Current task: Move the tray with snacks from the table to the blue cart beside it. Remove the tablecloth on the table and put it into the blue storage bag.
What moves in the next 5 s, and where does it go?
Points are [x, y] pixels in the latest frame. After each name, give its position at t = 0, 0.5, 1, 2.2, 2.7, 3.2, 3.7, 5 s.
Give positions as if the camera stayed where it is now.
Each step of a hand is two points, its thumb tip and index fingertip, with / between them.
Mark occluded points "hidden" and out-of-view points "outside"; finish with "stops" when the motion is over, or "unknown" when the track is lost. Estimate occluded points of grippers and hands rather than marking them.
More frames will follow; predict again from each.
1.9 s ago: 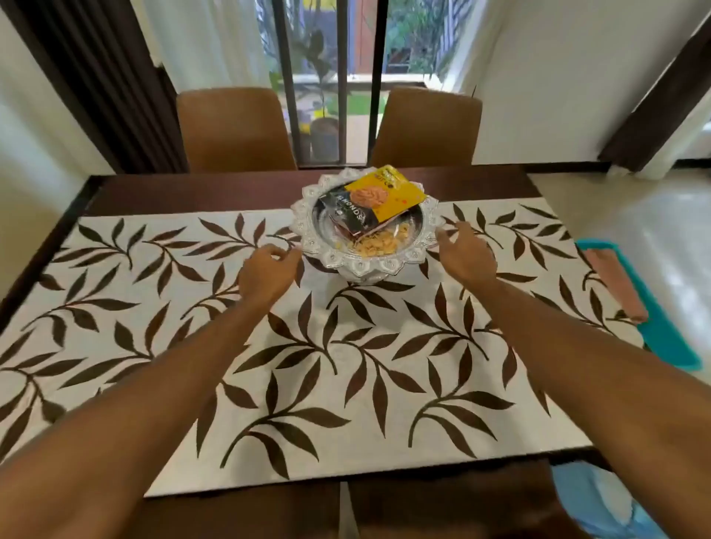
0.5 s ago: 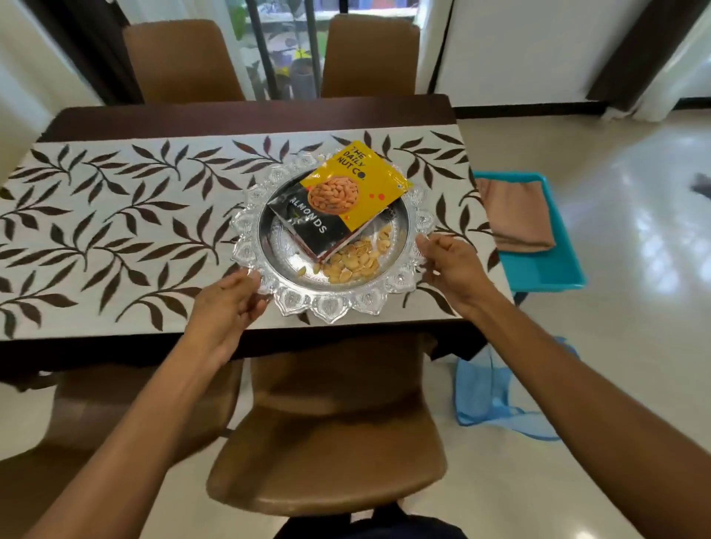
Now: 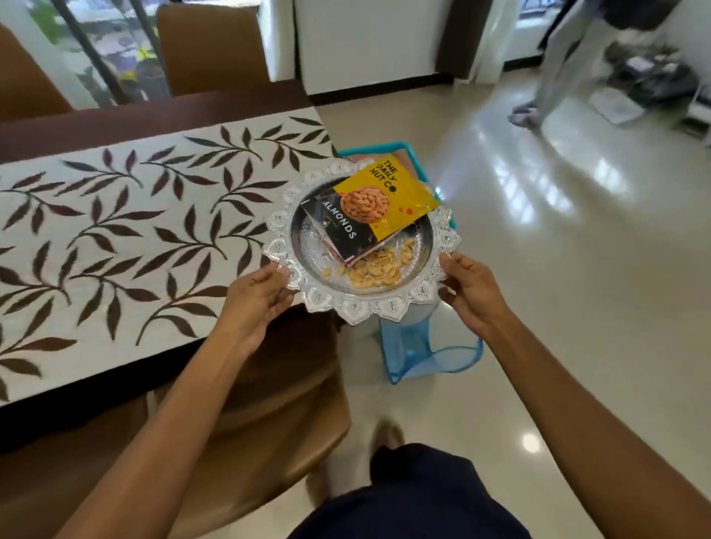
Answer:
silver tray with almond packet and snacks: [362, 241] [465, 208] [428, 182] [402, 197] [404, 201] [404, 201] [404, 201] hidden
brown and white leaf-patterned tablecloth: [139, 239] [139, 239] [139, 239] [139, 239] [139, 239] [143, 245] [143, 250] [112, 259]
left hand: [291, 271]/[289, 265] [424, 231]/[419, 231] [399, 208]/[391, 208] [394, 196]/[391, 195] [337, 252]/[335, 247] [244, 307]/[214, 291] [92, 334]/[58, 326] [49, 352]/[32, 336]
right hand: [437, 259]/[439, 262] [532, 220]/[539, 224] [483, 184]/[488, 184] [444, 218]/[445, 221] [408, 232]/[406, 233] [320, 272]/[323, 245] [207, 270]/[236, 245] [65, 313]/[59, 274]

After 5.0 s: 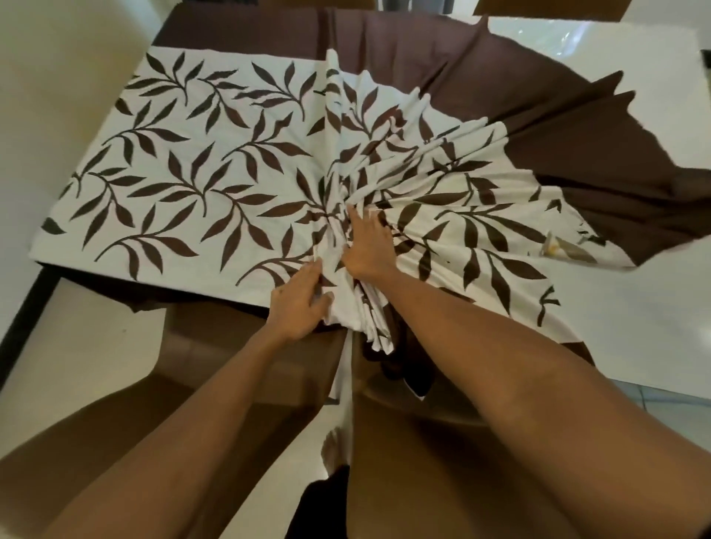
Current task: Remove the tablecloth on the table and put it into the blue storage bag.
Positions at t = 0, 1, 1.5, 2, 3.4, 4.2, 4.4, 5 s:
brown and white leaf-patterned tablecloth: [355, 183] [317, 166] [324, 178] [323, 184] [345, 184] [366, 202] [388, 202] [340, 165]
left hand: [333, 288]/[318, 258] [290, 226]/[282, 218] [180, 235]/[163, 218] [241, 269]/[229, 263] [328, 121]/[334, 126] [335, 173]/[351, 162] [358, 201]/[364, 195] [280, 133]/[272, 127]
right hand: [345, 247]/[353, 205] [353, 246]/[359, 215] [345, 246]/[352, 218] [338, 243]/[356, 215] [330, 123]/[333, 121] [388, 268]/[434, 221] [452, 205]/[471, 204] [411, 199]/[412, 193]

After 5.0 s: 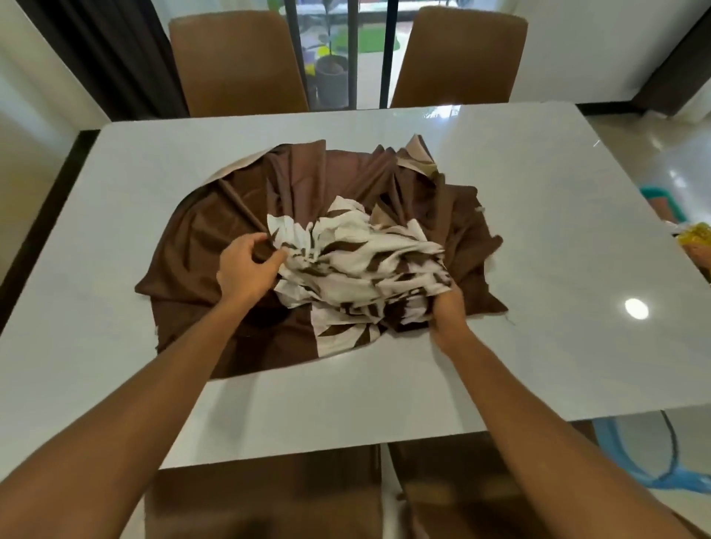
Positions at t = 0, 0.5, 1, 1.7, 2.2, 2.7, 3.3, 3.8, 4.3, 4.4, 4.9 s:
brown and white leaf-patterned tablecloth: [333, 256] [359, 292] [339, 301] [368, 333] [370, 362] [436, 443] outside outside outside outside [680, 408]
left hand: [285, 245]/[268, 238] [386, 264]/[396, 278] [296, 287]/[242, 277] [356, 318]/[364, 296] [363, 324]/[311, 282] [413, 462]/[420, 446] outside outside outside outside/[710, 460] [659, 422]/[644, 393]
right hand: [428, 279]/[423, 271] [434, 280]/[426, 290] [447, 288]/[444, 233] [369, 325]/[360, 240] [376, 342]/[376, 321] [449, 441]/[431, 399] outside outside outside outside outside/[705, 404]

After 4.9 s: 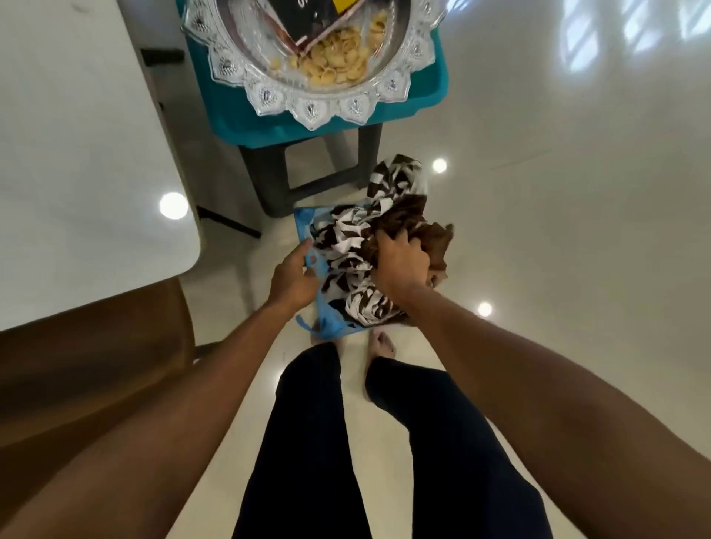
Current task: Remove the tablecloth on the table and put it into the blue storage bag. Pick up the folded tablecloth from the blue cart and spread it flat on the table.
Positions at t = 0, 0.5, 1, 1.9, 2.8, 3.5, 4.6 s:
brown and white leaf-patterned tablecloth: [372, 244] [346, 269] stops
left hand: [309, 276]/[308, 239] [298, 287]/[306, 257] [317, 291]/[303, 271] [124, 186]/[148, 161] outside outside outside
right hand: [378, 267]/[379, 238] [365, 274]/[355, 268] [386, 278]/[382, 273] [371, 207]/[358, 189] outside outside outside

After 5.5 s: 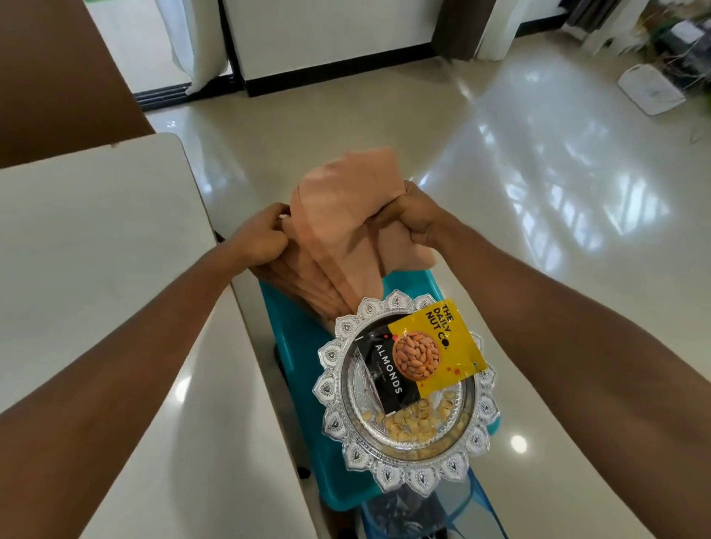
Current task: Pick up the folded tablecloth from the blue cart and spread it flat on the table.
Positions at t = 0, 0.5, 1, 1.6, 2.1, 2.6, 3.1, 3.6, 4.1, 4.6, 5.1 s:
peach tablecloth with white stripe: [342, 233] [354, 189] [176, 530] outside outside outside outside outside outside outside outside
left hand: [286, 239]/[294, 212] [302, 261]/[271, 166] outside outside outside outside outside outside outside outside outside
right hand: [378, 231]/[367, 211] [399, 167]/[383, 129] [87, 428]/[130, 286] outside outside outside outside outside outside outside outside

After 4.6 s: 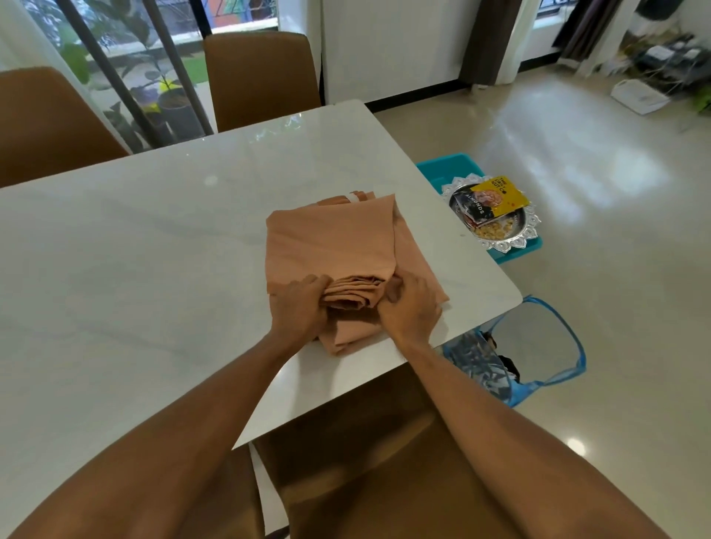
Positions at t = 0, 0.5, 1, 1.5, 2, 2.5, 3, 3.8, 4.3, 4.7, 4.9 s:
peach tablecloth with white stripe: [347, 267] [350, 267] [350, 265] [282, 303] [284, 303] [278, 304] [279, 297] [281, 295] [267, 291] [259, 267] [257, 244]
left hand: [324, 296]/[329, 293] [359, 325]/[349, 287] [314, 247]/[326, 254] [113, 344]/[104, 348] [310, 367]/[300, 323] [340, 299]/[305, 265] [340, 290]/[336, 263] [194, 406]/[196, 388] [124, 311]/[134, 324] [94, 211]/[102, 213] [128, 167]/[85, 142]
right hand: [383, 291]/[397, 277] [417, 277]/[434, 277] [319, 233]/[328, 243] [188, 388]/[176, 364] [378, 293]/[421, 288] [299, 269]/[305, 259] [346, 261]/[350, 257] [360, 304]/[406, 296] [345, 254]/[338, 242] [312, 168]/[306, 156] [262, 126]/[274, 115]

